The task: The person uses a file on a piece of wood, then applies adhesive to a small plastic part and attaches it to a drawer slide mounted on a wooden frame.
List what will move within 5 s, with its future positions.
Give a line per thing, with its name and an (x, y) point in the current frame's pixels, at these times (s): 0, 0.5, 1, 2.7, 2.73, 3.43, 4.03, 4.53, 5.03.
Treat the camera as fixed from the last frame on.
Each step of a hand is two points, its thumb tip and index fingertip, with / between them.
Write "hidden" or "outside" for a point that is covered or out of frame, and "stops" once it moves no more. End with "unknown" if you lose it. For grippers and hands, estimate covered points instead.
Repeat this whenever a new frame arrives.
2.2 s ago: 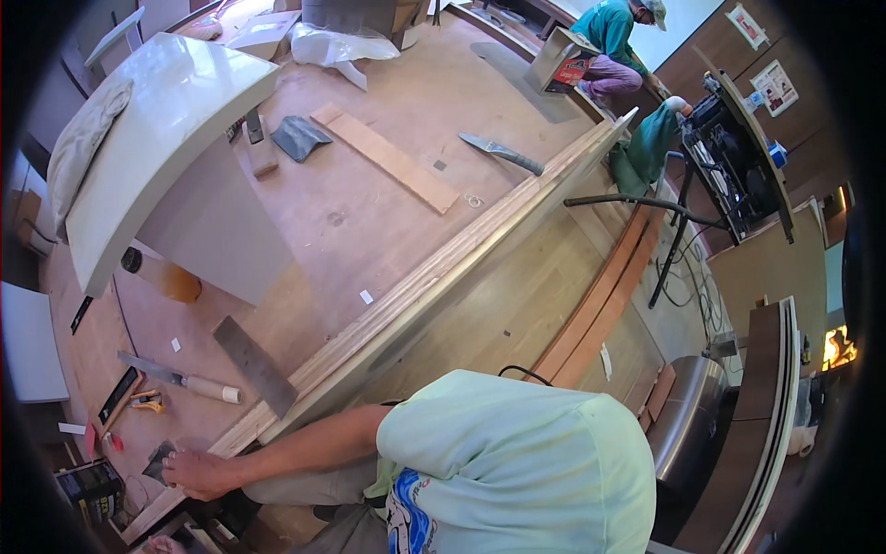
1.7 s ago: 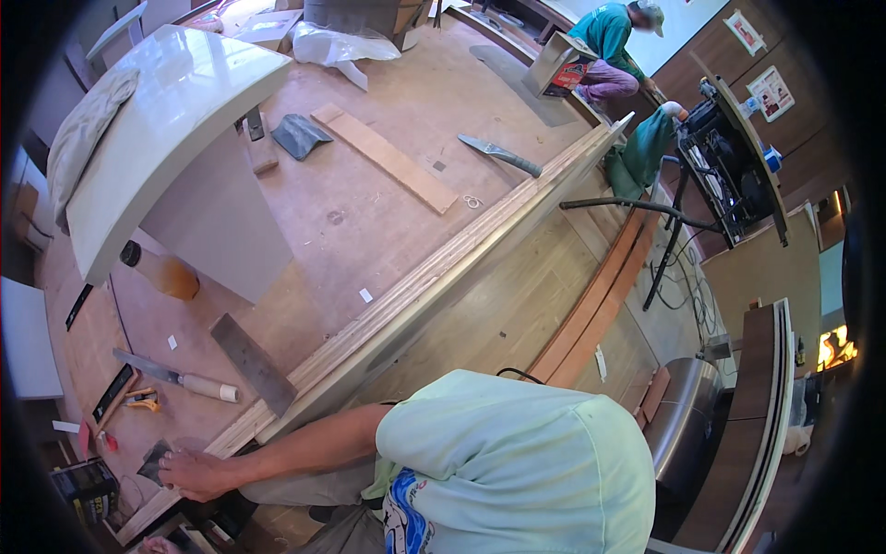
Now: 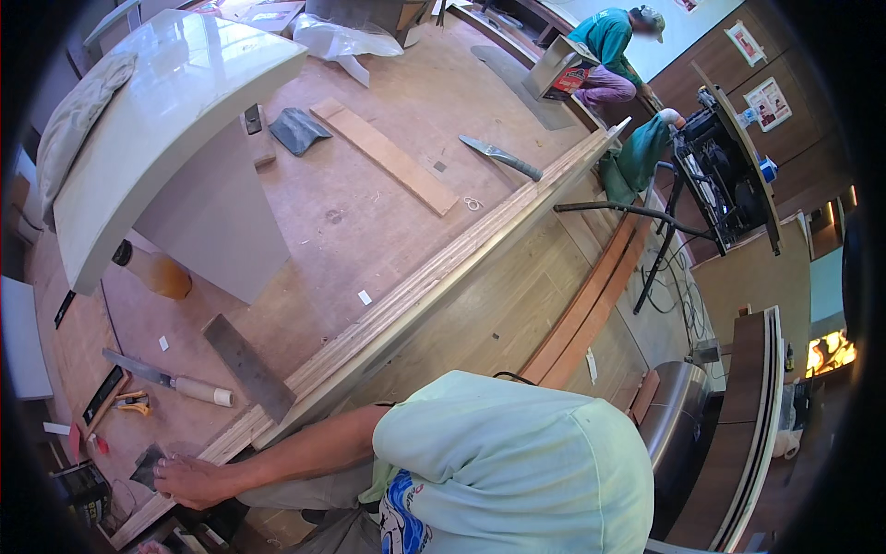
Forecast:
left hand: outside outside outside outside outside outside outside outside (139, 550)/(132, 541)

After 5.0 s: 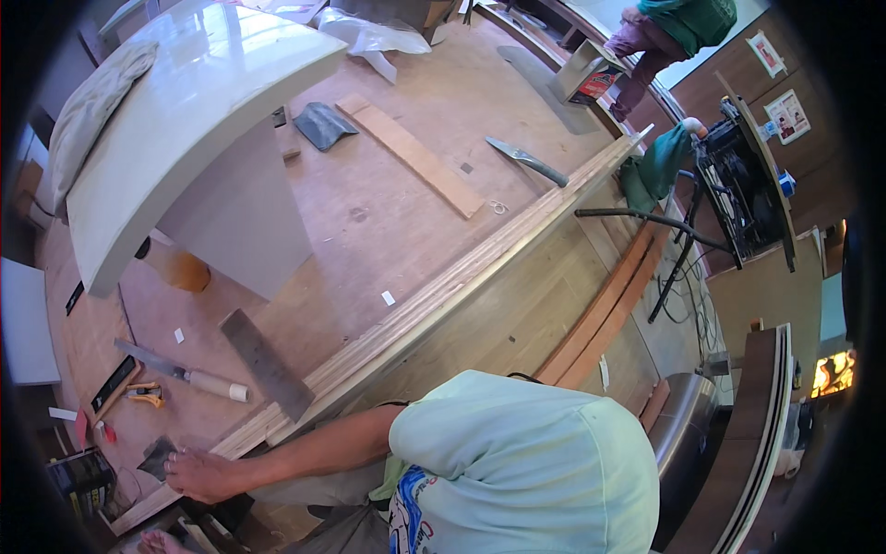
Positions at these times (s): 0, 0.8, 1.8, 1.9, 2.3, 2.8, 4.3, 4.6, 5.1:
left hand: (142, 545)/(135, 536) outside/(145, 548) outside/(148, 549) outside/(148, 553) outside/(149, 550) outside/(150, 552) outside/(145, 546) outside/(145, 548) outside/(150, 552)

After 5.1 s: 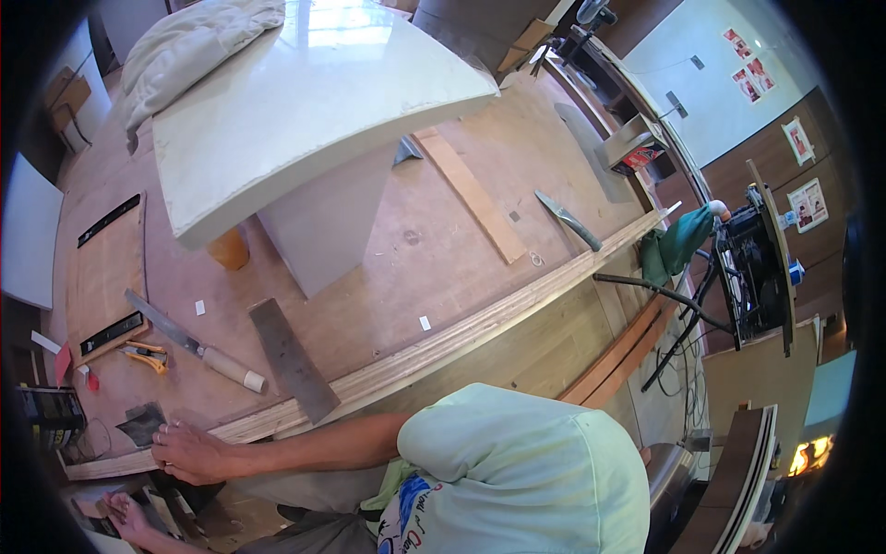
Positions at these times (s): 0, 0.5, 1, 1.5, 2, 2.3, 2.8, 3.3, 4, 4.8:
small brown laminate chip: hidden hidden hidden hidden hidden (134, 486) (132, 485) (131, 481) (124, 512) (119, 542)
left hand: (106, 507)/(101, 495) (104, 505)/(102, 493) (110, 505)/(105, 492) (120, 505)/(107, 498) (124, 495)/(105, 489) (124, 496)/(104, 486) (124, 495)/(104, 480) (111, 494)/(104, 480) (134, 499)/(129, 490) unknown
right hand: (174, 473)/(168, 463) (173, 474)/(169, 465) (180, 471)/(175, 461) (171, 458)/(167, 453) (173, 455)/(170, 450) (174, 450)/(173, 446) stops

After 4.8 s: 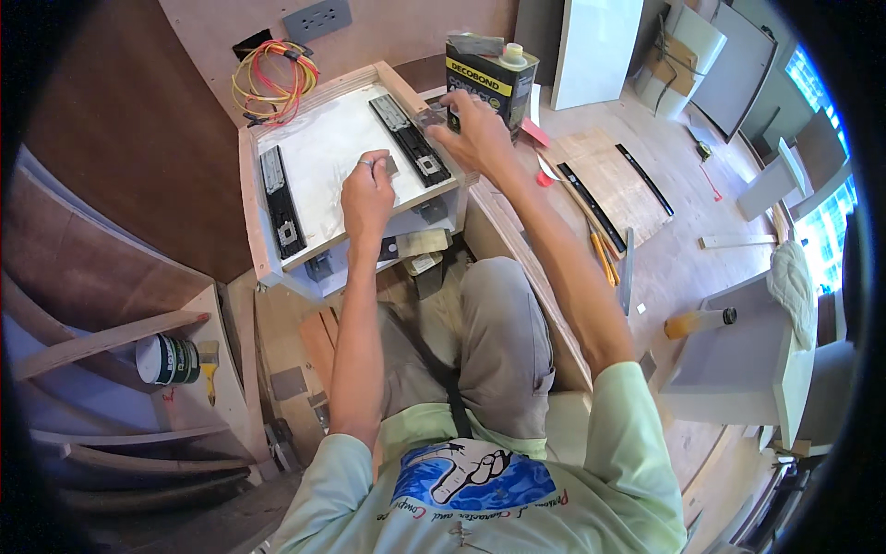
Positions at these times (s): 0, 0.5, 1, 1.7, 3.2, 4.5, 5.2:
white square laminate piece: (429, 118) (444, 104) (516, 140) (482, 194) (460, 193) (461, 182) (459, 181)
left hand: (380, 160)/(384, 156) (380, 162)/(384, 146) (417, 161)/(419, 148) (459, 186)/(458, 186) (450, 187)/(446, 184) (447, 183)/(445, 178) (443, 181)/(441, 177)
right hand: (433, 129)/(451, 103) (452, 108)/(454, 103) (543, 133)/(508, 131) (502, 192)/(479, 191) (474, 200)/(474, 195) (475, 185)/(472, 182) (476, 183)/(471, 178)

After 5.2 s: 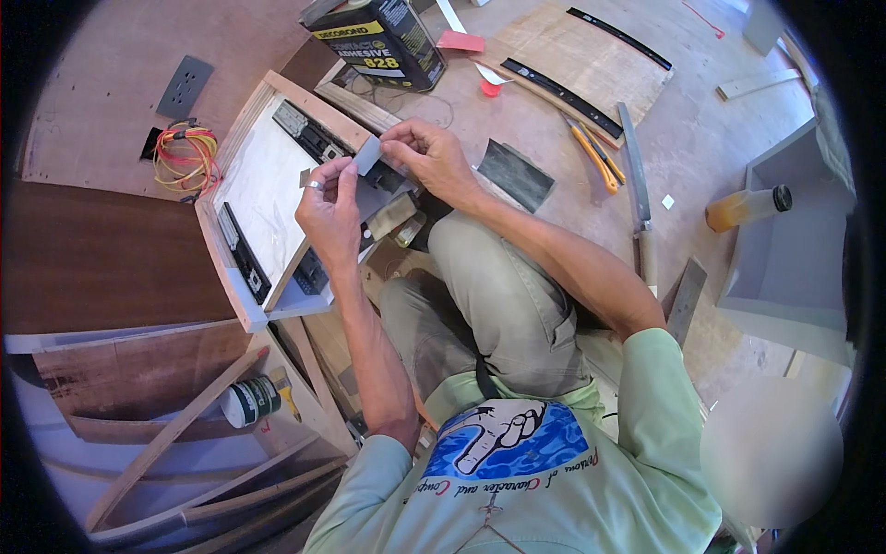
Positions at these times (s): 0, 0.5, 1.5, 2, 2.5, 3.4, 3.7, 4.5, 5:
left hand: (350, 165)/(347, 162) (347, 165)/(343, 162) (346, 163)/(344, 162) (346, 164)/(344, 162) (345, 164)/(342, 163) (361, 156)/(312, 133) (366, 148)/(319, 120) stops
right hand: (387, 146)/(384, 141) (391, 151)/(389, 154) (386, 149)/(385, 153) (384, 150)/(386, 153) (381, 147)/(384, 140) (384, 147)/(403, 131) (391, 150)/(404, 136) (394, 156)/(396, 141) (387, 177)/(380, 156)

